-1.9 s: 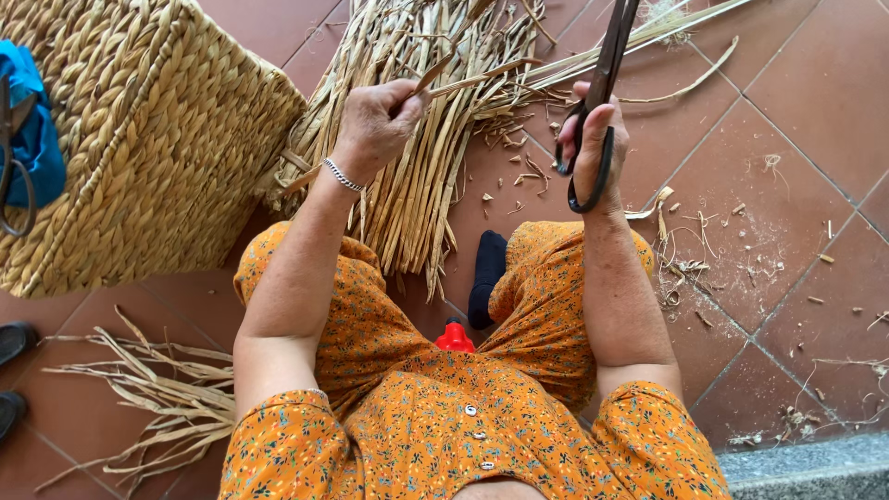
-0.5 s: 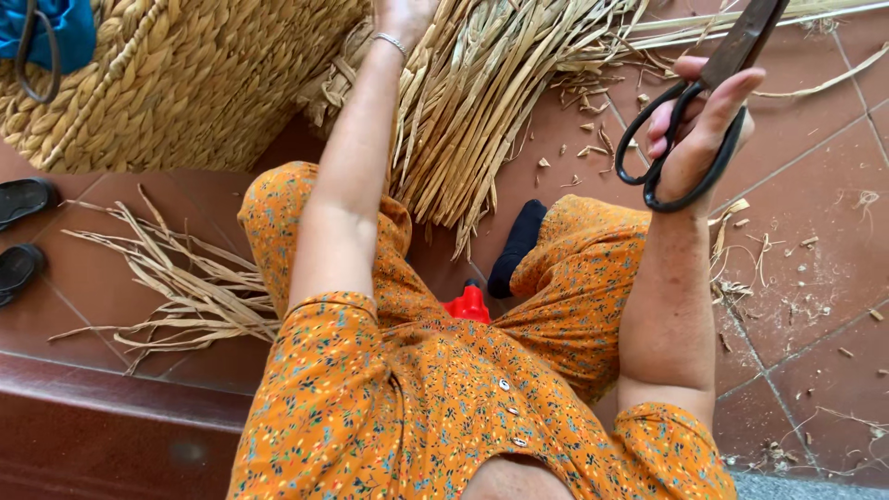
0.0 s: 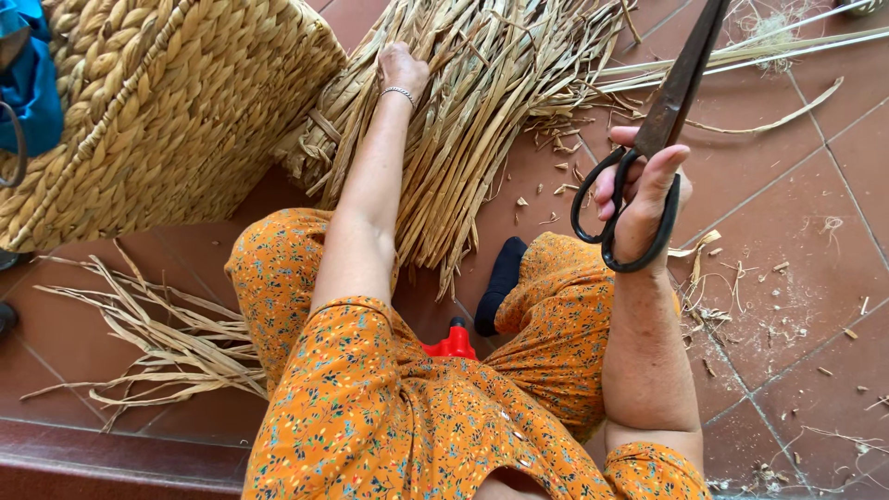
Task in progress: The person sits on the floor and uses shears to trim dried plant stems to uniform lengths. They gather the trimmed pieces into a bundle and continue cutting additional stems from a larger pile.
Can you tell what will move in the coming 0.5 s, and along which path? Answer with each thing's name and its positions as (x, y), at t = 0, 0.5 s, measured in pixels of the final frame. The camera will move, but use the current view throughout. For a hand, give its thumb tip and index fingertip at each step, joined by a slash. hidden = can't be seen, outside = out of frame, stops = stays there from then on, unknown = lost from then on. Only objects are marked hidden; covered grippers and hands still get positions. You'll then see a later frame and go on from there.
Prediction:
large black-handled shears: (653, 142) (622, 129)
left hand: (414, 57)/(415, 53) (388, 8)/(401, 14)
right hand: (687, 150)/(619, 135) (673, 126)/(585, 117)

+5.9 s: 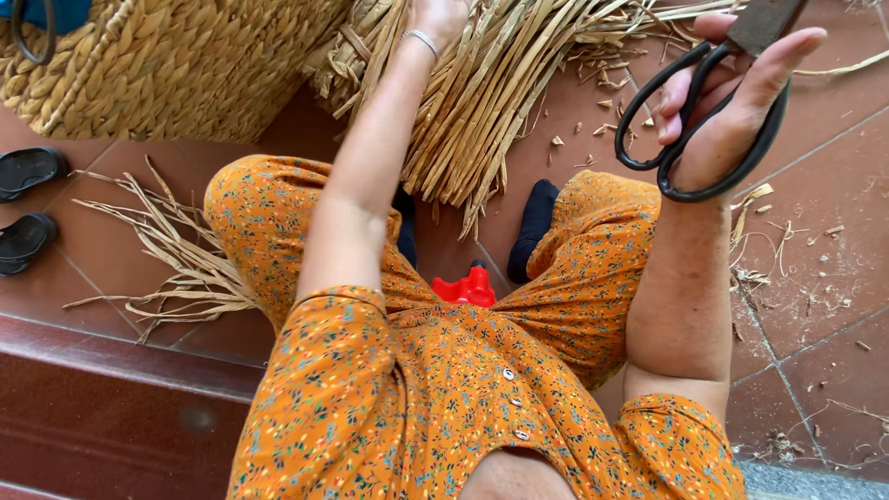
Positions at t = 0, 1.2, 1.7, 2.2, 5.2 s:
large black-handled shears: (736, 49) (634, 25) (663, 26) (689, 30) hidden
bunch of dried stems: hidden (353, 33) (360, 30) (333, 34) hidden
left hand: (475, 12)/(465, 10) outside (408, 10)/(411, 2) outside unknown
right hand: (809, 66)/(692, 54) (680, 33)/outside (709, 26)/outside (757, 20)/(644, 12) unknown

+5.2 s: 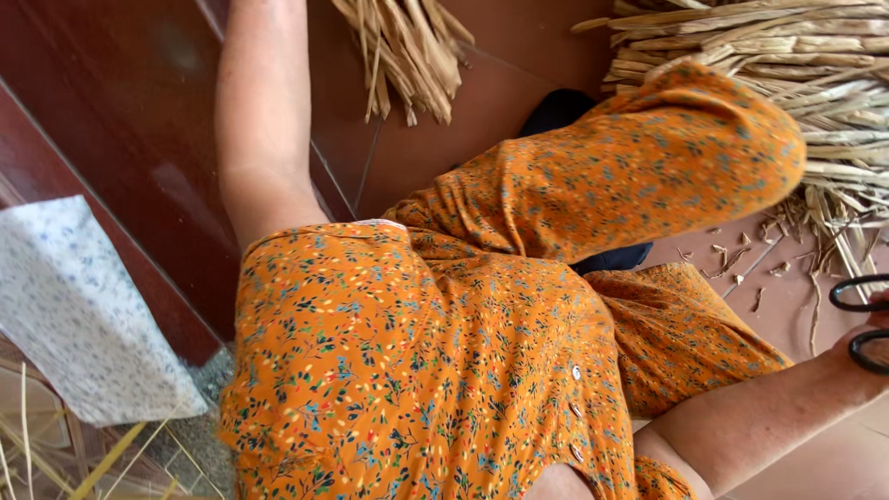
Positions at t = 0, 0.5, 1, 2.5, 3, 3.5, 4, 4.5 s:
large black-handled shears: hidden hidden (862, 296) outside outside outside outside outside
bunch of dried stems: hidden hidden hidden (765, 67) (855, 119) outside outside hidden

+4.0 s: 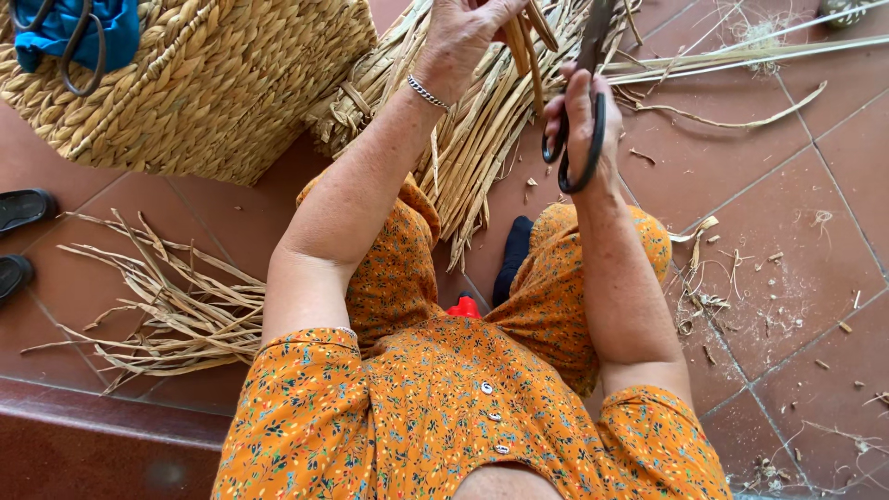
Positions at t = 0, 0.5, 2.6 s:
large black-handled shears: (585, 75) (551, 102) (552, 99)
right hand: (580, 81)/(564, 71) (561, 109)/(543, 88) (568, 103)/(530, 99)

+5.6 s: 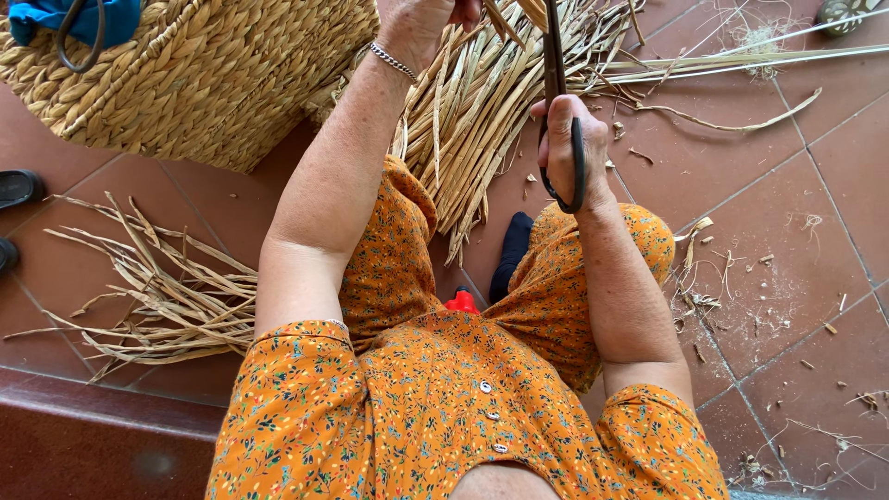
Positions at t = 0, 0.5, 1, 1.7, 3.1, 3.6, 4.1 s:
large black-handled shears: (557, 97) (617, 65) (601, 72) (620, 60) (551, 88) (541, 88) (597, 69)
bunch of dried stems: hidden (536, 43) (434, 59) (362, 70) (487, 20) (476, 28) (492, 31)
right hand: (560, 101)/(539, 109) (566, 80)/(596, 44) (562, 78)/(583, 53) (581, 71)/(597, 51) (576, 89)/(536, 89) (561, 90)/(524, 94) (570, 70)/(575, 54)

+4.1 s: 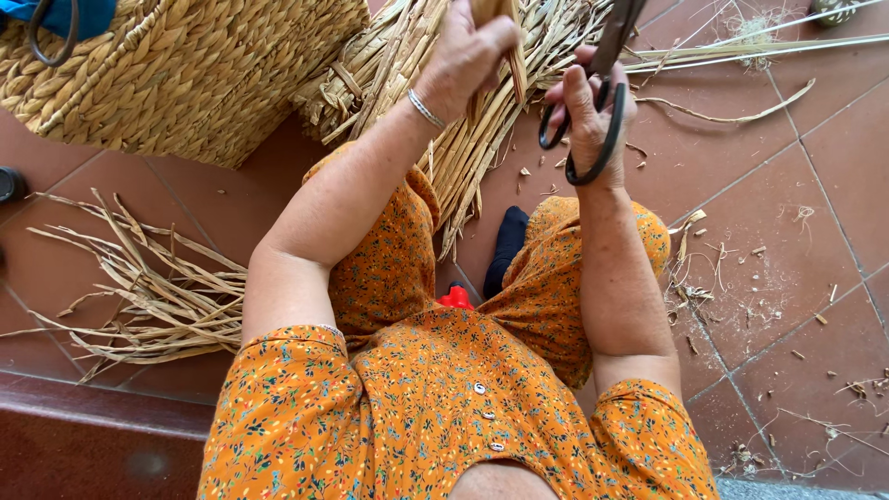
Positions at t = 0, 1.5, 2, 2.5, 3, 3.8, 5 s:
large black-handled shears: (601, 69) (518, 103) (561, 64) (613, 60) (664, 59) (674, 67) (761, 76)
bunch of dried stems: (493, 28) (492, 74) (478, 46) outside (536, 12) (524, 27) (476, 23)
left hand: (513, 31)/(510, 28) outside outside (521, 25)/(540, 21) (514, 44)/(523, 19) (499, 47)/(509, 27) (445, 48)/(453, 24)
right hand: (575, 71)/(579, 53) (483, 132)/(505, 91) (567, 80)/(543, 64) (640, 66)/(578, 64) (670, 67)/(651, 36) (669, 71)/(648, 59) (800, 94)/(735, 49)

